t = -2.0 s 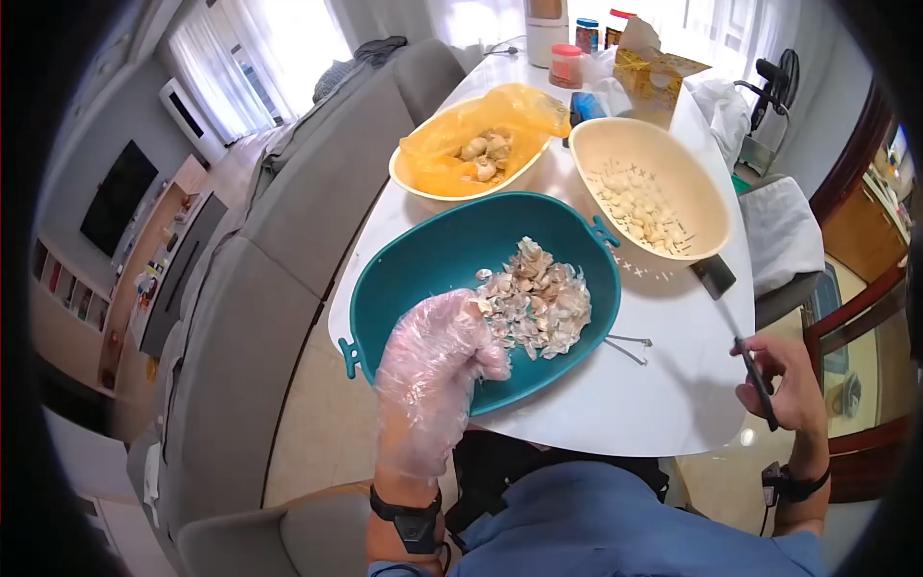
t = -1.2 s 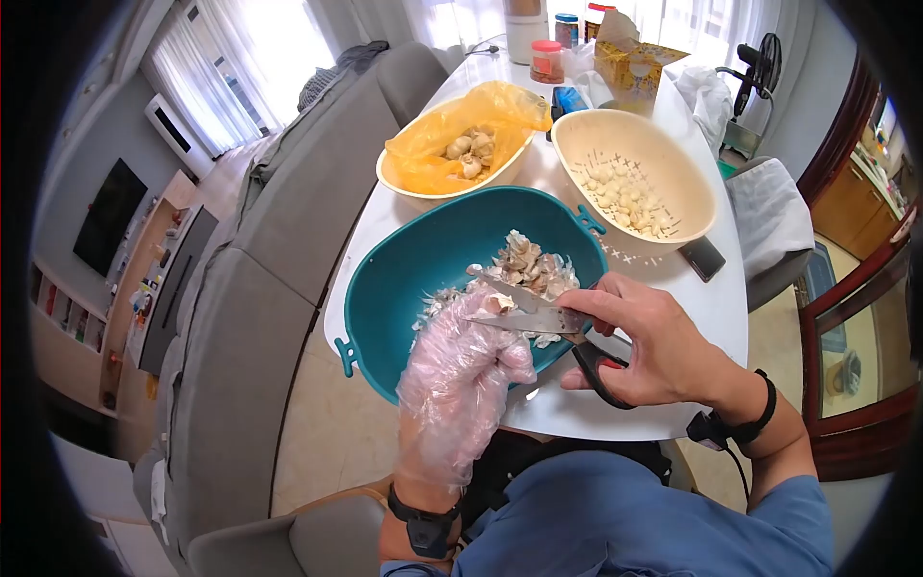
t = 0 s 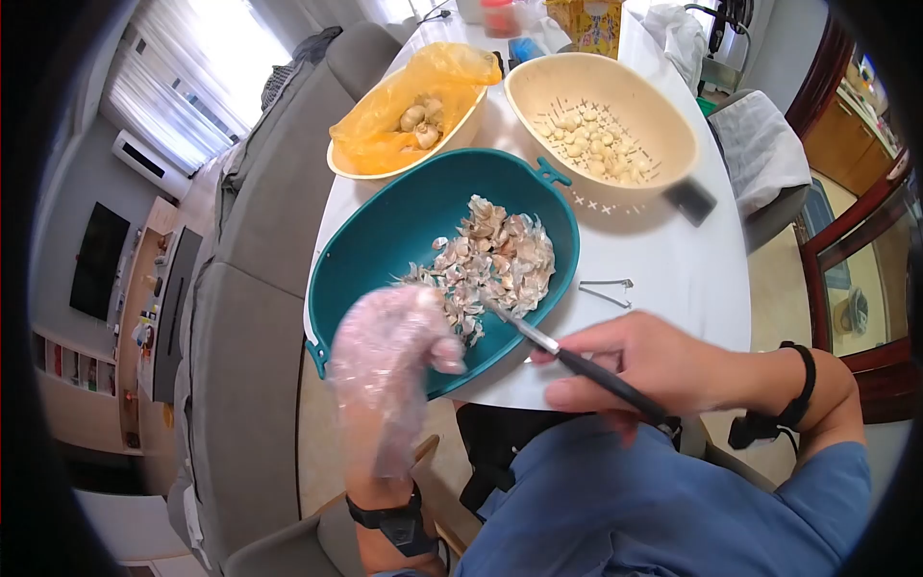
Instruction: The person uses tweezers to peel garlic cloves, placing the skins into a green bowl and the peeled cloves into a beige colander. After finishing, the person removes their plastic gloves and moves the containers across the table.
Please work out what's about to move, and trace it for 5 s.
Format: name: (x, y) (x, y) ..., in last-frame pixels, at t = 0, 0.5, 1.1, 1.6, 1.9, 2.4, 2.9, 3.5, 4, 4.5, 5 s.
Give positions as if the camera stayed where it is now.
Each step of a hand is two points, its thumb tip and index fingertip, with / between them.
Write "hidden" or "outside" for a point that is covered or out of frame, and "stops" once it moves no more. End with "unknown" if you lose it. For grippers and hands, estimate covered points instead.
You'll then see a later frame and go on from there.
red and black scissors: (570, 359) (653, 249) stops
metal tweezers: (604, 290) (604, 290) (604, 290) (627, 262) (540, 195) (416, 180) (436, 189) (426, 208) (436, 196) (452, 171) (430, 176)
garlic clove: (407, 291) (369, 288) (386, 277) (397, 290) (408, 281) (396, 263) (421, 269) (409, 272) (408, 277) (390, 270) (386, 271)
left hand: (429, 309)/(432, 293) (365, 303)/(373, 277) (378, 292)/(391, 268) (388, 304)/(400, 280) (431, 296)/(406, 271) (416, 270)/(390, 256) (441, 282)/(408, 269) (430, 275)/(404, 255) (434, 277)/(412, 266) (389, 269)/(415, 269) (402, 269)/(394, 258)
right hand: (546, 397)/(544, 380) (684, 273)/(664, 237) (619, 298)/(616, 272) (637, 294)/(627, 268) (529, 241)/(509, 209) (402, 207)/(394, 195) (421, 204)/(414, 212) (413, 238)/(418, 226) (416, 223)/(418, 217) (434, 183)/(434, 179) (416, 207)/(416, 184)

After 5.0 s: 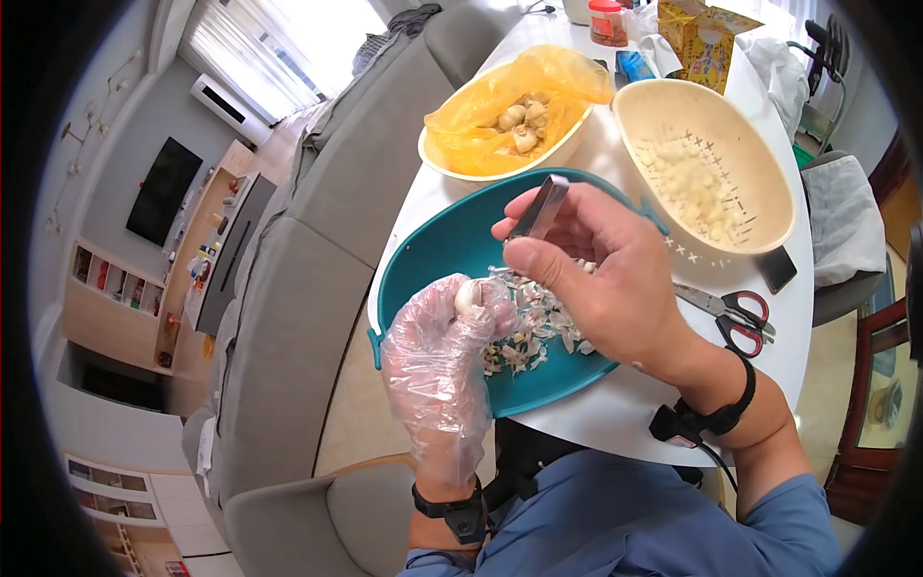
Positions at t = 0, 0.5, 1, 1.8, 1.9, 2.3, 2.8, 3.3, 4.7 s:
metal tweezers: (535, 215) (521, 237) (526, 232) (526, 244) (524, 245) (525, 244) (531, 225) (520, 237) (529, 235)
garlic clove: (469, 297) (480, 297) (491, 304) (487, 310) (488, 310) (484, 306) (464, 301) (497, 308) (483, 298)
left hand: (486, 301)/(479, 283) (491, 297)/(491, 280) (509, 315)/(485, 291) (504, 312)/(493, 297) (511, 312)/(503, 295) (506, 306)/(488, 289) (476, 307)/(466, 280) (498, 323)/(497, 300) (480, 317)/(463, 293)
right hand: (515, 247)/(517, 216) (500, 268)/(501, 244) (506, 263)/(506, 247) (512, 256)/(505, 259) (512, 257)/(502, 262) (509, 259)/(503, 260) (509, 255)/(510, 235) (503, 272)/(499, 252) (512, 262)/(515, 245)

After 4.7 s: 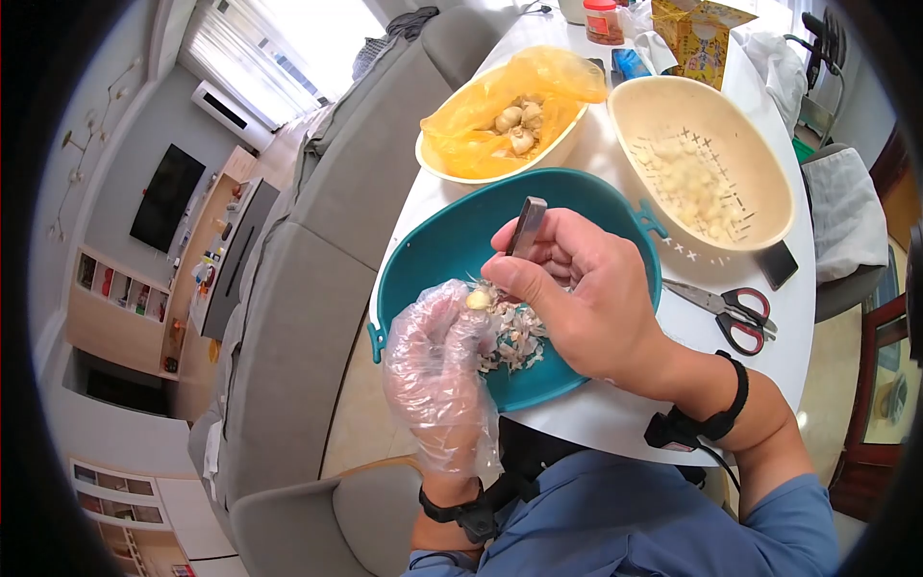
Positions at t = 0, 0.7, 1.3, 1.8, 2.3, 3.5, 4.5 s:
metal tweezers: (521, 237) (531, 220) (504, 253) (508, 246) (513, 257) (507, 240) (513, 239)
garlic clove: (477, 300) (463, 314) (469, 299) (492, 307) (478, 302) (486, 311) (495, 308)
left hand: (474, 319)/(457, 295) (485, 315)/(468, 295) (486, 303)/(471, 273) (498, 321)/(480, 289) (475, 308)/(462, 293) (506, 320)/(476, 294) (508, 313)/(472, 302)
right hand: (502, 265)/(506, 247) (511, 248)/(518, 230) (485, 287)/(491, 259) (489, 276)/(490, 248) (488, 293)/(489, 256) (493, 267)/(487, 243) (492, 269)/(499, 255)

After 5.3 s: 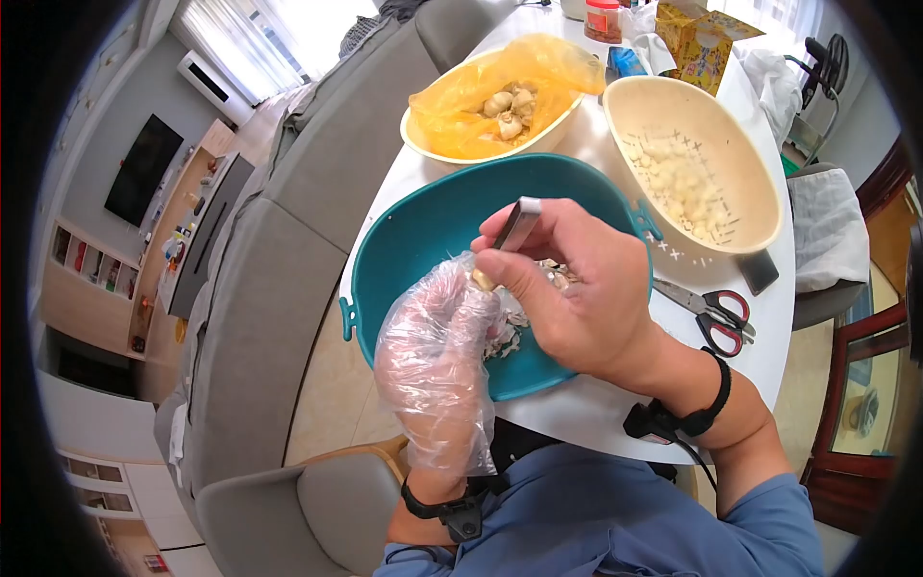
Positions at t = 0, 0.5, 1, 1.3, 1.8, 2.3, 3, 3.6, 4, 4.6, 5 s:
metal tweezers: (511, 234) (494, 258) (541, 190) (546, 178) (501, 235) (526, 195) (512, 208) (499, 222) (499, 223) (498, 228) (507, 222)
garlic clove: (483, 278) (471, 301) (483, 291) (474, 286) (482, 281) (485, 275) (473, 267) (464, 282) (468, 287) (470, 292) (477, 297)
left hand: (492, 297)/(468, 270) (487, 296)/(466, 265) (487, 298)/(486, 258) (473, 286)/(478, 256) (480, 286)/(476, 256) (480, 284)/(477, 258) (478, 273)/(481, 245) (493, 290)/(458, 262) (498, 298)/(460, 270) (495, 299)/(468, 277) (503, 305)/(479, 280)
right hand: (493, 254)/(502, 228) (481, 284)/(485, 255) (514, 215)/(520, 190) (526, 199)/(533, 185) (495, 262)/(496, 220) (512, 237)/(512, 195) (489, 248)/(482, 212) (478, 269)/(471, 226) (485, 267)/(478, 227) (481, 274)/(474, 238) (488, 261)/(484, 236)

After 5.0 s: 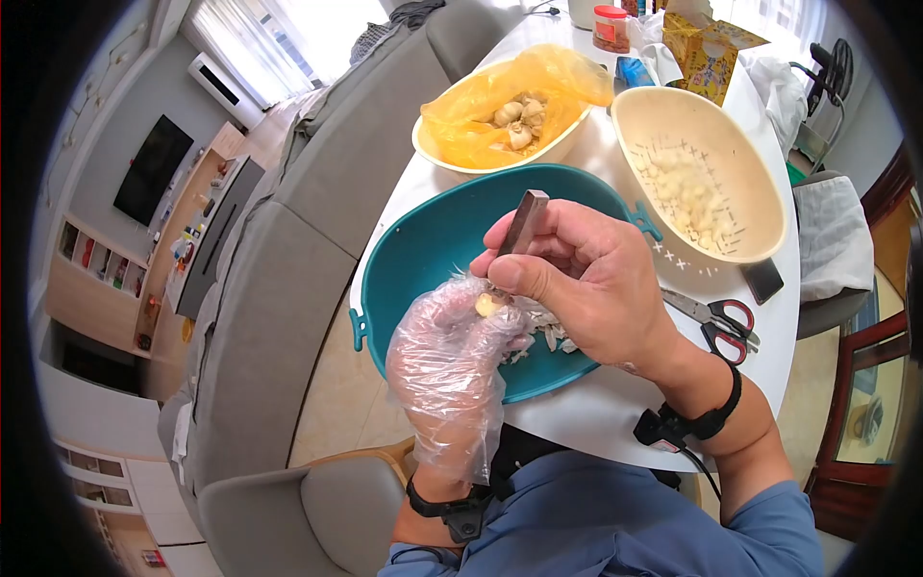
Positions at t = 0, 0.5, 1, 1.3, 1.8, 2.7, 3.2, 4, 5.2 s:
metal tweezers: (518, 232) (513, 237) (521, 229) (535, 210) (518, 233) (526, 224) (514, 232) (505, 273) (535, 212)
garlic clove: (487, 304) (484, 304) (487, 303) (480, 302) (489, 305) (466, 298) (481, 296) (472, 292) (459, 291)
left hand: (512, 312)/(489, 288) (508, 312)/(479, 292) (510, 312)/(483, 286) (506, 308)/(479, 286) (506, 314)/(486, 284) (481, 306)/(462, 272) (482, 307)/(468, 269) (487, 292)/(488, 270) (454, 297)/(471, 263)
right hand: (499, 270)/(495, 245) (490, 281)/(489, 251) (496, 267)/(498, 243) (513, 242)/(513, 221) (498, 272)/(499, 247) (522, 250)/(530, 229) (496, 268)/(491, 246) (494, 292)/(495, 263) (527, 240)/(527, 217)

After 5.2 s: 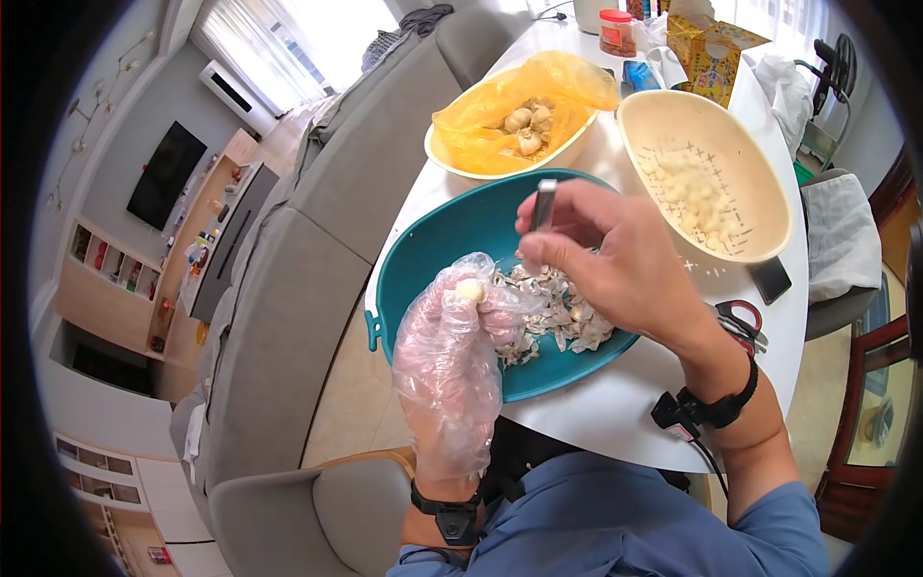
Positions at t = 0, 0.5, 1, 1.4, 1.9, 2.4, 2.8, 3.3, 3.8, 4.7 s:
metal tweezers: (541, 215) (527, 235) (530, 230) (529, 230) (526, 258) (518, 247) (517, 251) (516, 247) (524, 245) (510, 274)
garlic clove: (469, 291) (485, 293) (488, 298) (495, 299) (485, 299) (485, 303) (485, 310) (508, 321) (505, 317) hidden
left hand: (463, 297)/(480, 265) (488, 291)/(494, 269) (488, 293)/(490, 267) (501, 298)/(499, 278) (484, 298)/(493, 284) (464, 312)/(488, 302) (457, 318)/(481, 308) (499, 327)/(504, 324) (511, 323)/(496, 305) (513, 318)/(496, 286)
right hand: (534, 242)/(533, 221) (509, 276)/(510, 254) (511, 271)/(502, 244) (511, 269)/(503, 241) (502, 287)/(509, 264) (499, 284)/(499, 262) (498, 292)/(500, 275) (498, 280)/(500, 264) (511, 251)/(504, 261) (492, 308)/(495, 287)

